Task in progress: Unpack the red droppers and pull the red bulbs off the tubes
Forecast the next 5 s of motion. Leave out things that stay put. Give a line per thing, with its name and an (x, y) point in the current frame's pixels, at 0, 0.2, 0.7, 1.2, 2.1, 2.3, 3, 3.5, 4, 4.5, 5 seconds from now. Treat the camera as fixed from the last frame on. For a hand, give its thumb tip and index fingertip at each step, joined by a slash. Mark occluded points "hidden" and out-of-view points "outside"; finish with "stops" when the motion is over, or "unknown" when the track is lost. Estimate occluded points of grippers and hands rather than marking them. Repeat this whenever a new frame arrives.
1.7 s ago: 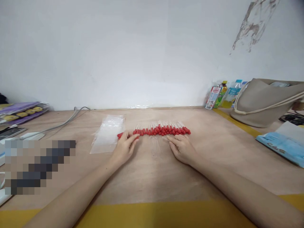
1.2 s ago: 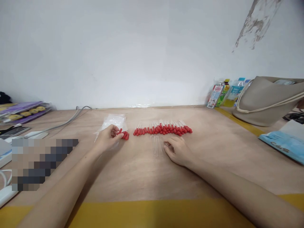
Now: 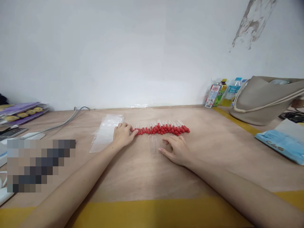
red dropper bulb: (133, 130) (133, 131) (133, 130) (132, 126) (153, 147) (153, 148) (153, 151) (139, 144) (126, 136) hidden hidden
clear dropper tube: hidden hidden (134, 123) (137, 118) (158, 147) (157, 148) (158, 151) (165, 142) (163, 140) (162, 145) hidden
left hand: (137, 130)/(133, 132) (137, 129)/(132, 133) (135, 129)/(132, 132) (130, 129)/(130, 129) (154, 149)/(156, 145) (154, 150)/(156, 147) (153, 151)/(153, 154) (140, 144)/(142, 143) (127, 138)/(129, 137) (128, 137)/(128, 137) (132, 129)/(127, 130)
right hand: (160, 149)/(163, 142) (161, 149)/(163, 142) (161, 148)/(163, 143) (162, 146)/(163, 134) (160, 149)/(156, 146) (159, 150)/(155, 147) (162, 152)/(158, 151) (169, 145)/(165, 142) (169, 142)/(165, 140) (164, 144)/(162, 143) (156, 155)/(158, 145)

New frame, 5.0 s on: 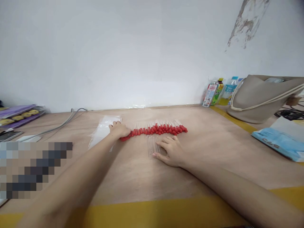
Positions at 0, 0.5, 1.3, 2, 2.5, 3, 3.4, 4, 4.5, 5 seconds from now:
red dropper bulb: (129, 132) (134, 137) (147, 149) (148, 151) (132, 140) (119, 131) (118, 136) hidden hidden hidden
clear dropper tube: hidden (130, 114) (154, 148) (154, 151) (158, 149) (165, 139) (163, 144) hidden hidden hidden
red dropper bulb: hidden hidden (132, 134) (132, 134) (132, 134) (132, 134) (132, 134) (132, 133) (126, 132) (142, 145)
clear dropper tube: hidden hidden hidden hidden hidden hidden hidden hidden (126, 121) (153, 142)
left hand: (130, 130)/(125, 131) (127, 121)/(127, 127) (150, 151)/(152, 146) (150, 152)/(152, 151) (143, 150)/(145, 151) (122, 134)/(122, 129) (125, 135)/(123, 136) (131, 129)/(128, 133) (128, 125)/(125, 128) (144, 147)/(142, 148)
right hand: (154, 155)/(156, 145) (155, 153)/(156, 143) (158, 150)/(155, 147) (160, 153)/(155, 153) (166, 151)/(160, 148) (170, 141)/(166, 138) (167, 144)/(163, 142) (156, 153)/(161, 145) (159, 150)/(161, 142) (167, 140)/(166, 130)

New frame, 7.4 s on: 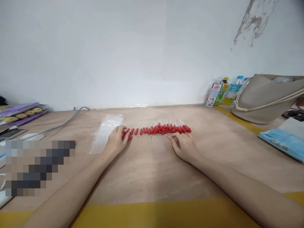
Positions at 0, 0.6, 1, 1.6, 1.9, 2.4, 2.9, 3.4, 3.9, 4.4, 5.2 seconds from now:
clear dropper tube: (169, 137) (165, 145) hidden hidden hidden hidden hidden hidden hidden hidden hidden
red dropper bulb: (132, 132) (132, 132) (133, 131) (149, 146) (151, 148) (152, 150) (154, 153) (151, 154) (132, 139) (129, 136) hidden
clear dropper tube: hidden hidden hidden (162, 142) (160, 147) (158, 149) (158, 152) (158, 153) (170, 136) (169, 141) hidden
left hand: (128, 133)/(127, 129) (128, 131)/(127, 131) (135, 130)/(129, 131) (149, 147)/(148, 147) (151, 150)/(150, 148) (156, 152)/(159, 149) (153, 154)/(155, 154) (150, 155)/(150, 155) (130, 141)/(135, 136) (132, 139)/(131, 141) (140, 129)/(135, 131)
right hand: (174, 140)/(172, 139) (167, 144)/(166, 143) (161, 150)/(164, 144) (167, 144)/(165, 132) (162, 149)/(159, 145) (160, 152)/(157, 151) (162, 154)/(158, 153) (167, 154)/(161, 152) (175, 138)/(171, 135) (173, 140)/(170, 140) (163, 149)/(165, 144)

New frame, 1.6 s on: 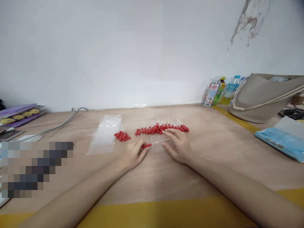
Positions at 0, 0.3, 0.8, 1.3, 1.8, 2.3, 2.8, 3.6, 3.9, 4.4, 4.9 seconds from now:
red dropper bulb: (147, 146) (149, 148) (150, 150) (151, 153) (148, 154) (130, 140) (127, 137) hidden hidden hidden hidden
clear dropper tube: (160, 142) (158, 147) (155, 149) (155, 152) (156, 153) (168, 136) (167, 141) hidden hidden hidden hidden
red dropper bulb: (137, 132) (137, 132) (137, 132) (137, 132) (137, 132) (137, 132) (137, 132) (137, 133) (131, 125) (149, 146) (152, 149)
clear dropper tube: hidden hidden hidden hidden hidden hidden hidden hidden (133, 118) (160, 146) (157, 148)
left hand: (147, 148)/(146, 147) (149, 150)/(148, 148) (153, 152)/(156, 149) (151, 154)/(153, 154) (148, 155)/(148, 155) (128, 142)/(133, 137) (130, 139)/(129, 141) (138, 130)/(133, 131) (132, 124)/(128, 127) (147, 148)/(145, 149) (152, 151)/(154, 146)
right hand: (164, 144)/(163, 132) (159, 149)/(157, 145) (157, 152)/(154, 151) (160, 154)/(155, 153) (165, 154)/(158, 152) (173, 138)/(169, 135) (171, 140)/(168, 139) (161, 149)/(163, 144) (166, 141)/(166, 140) (162, 150)/(158, 139) (159, 150)/(155, 147)

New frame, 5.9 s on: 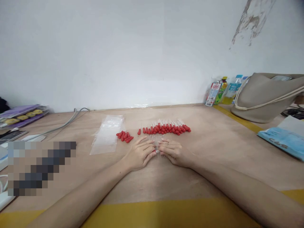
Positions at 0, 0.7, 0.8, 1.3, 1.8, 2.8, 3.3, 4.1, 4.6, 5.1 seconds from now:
red dropper bulb: (154, 152) (152, 153) (151, 154) (112, 134) (116, 138) hidden hidden hidden hidden hidden
clear dropper tube: (158, 151) (158, 154) (158, 154) (172, 135) (169, 142) hidden hidden hidden hidden hidden
red dropper bulb: (139, 132) (139, 132) (139, 132) (139, 132) (139, 132) (138, 128) (150, 147) (152, 150) (153, 152) (131, 134)
clear dropper tube: hidden hidden hidden hidden hidden (143, 120) (159, 146) (158, 148) (158, 152) (164, 144)
left hand: (155, 153)/(157, 152) (152, 155)/(155, 156) (149, 155)/(153, 155) (114, 137)/(114, 134) (116, 134)/(113, 136) (140, 128)/(136, 130) (150, 150)/(148, 149) (155, 152)/(158, 149) (154, 154)/(155, 154) (144, 148)/(146, 148)
right hand: (163, 154)/(158, 153) (166, 155)/(158, 153) (168, 153)/(160, 152) (177, 138)/(174, 135) (174, 141)/(171, 140) (174, 134)/(172, 138) (163, 151)/(159, 142) (161, 151)/(157, 150) (164, 153)/(158, 153) (171, 147)/(164, 144)

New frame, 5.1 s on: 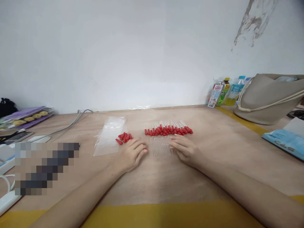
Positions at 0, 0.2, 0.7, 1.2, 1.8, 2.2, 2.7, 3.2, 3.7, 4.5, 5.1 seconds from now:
red dropper bulb: (133, 136) (125, 129) (121, 136) hidden hidden hidden hidden hidden hidden hidden hidden
clear dropper tube: (166, 146) (171, 137) (169, 140) hidden hidden hidden hidden hidden hidden hidden hidden
red dropper bulb: (146, 132) (146, 132) (146, 132) (146, 132) (148, 132) (144, 129) (145, 141) (154, 151) (142, 144) (126, 134) hidden
clear dropper tube: hidden hidden hidden hidden hidden (148, 120) (157, 140) (161, 150) (159, 156) (173, 137) (170, 144)
left hand: (146, 150)/(148, 149) (124, 132)/(127, 129) (122, 138)/(117, 134) (127, 132)/(125, 131) (146, 130)/(143, 134) (143, 130)/(141, 132) (144, 143)/(144, 141) (155, 152)/(155, 148) (157, 157)/(154, 158) (133, 138)/(135, 136) (139, 142)/(138, 141)
right hand: (173, 149)/(166, 145) (175, 140)/(172, 136) (173, 140)/(170, 140) (166, 146)/(166, 143) (172, 143)/(174, 147) (169, 144)/(170, 149) (177, 134)/(173, 131) (163, 151)/(161, 150) (164, 158)/(163, 158) (179, 140)/(175, 137) (175, 144)/(170, 142)

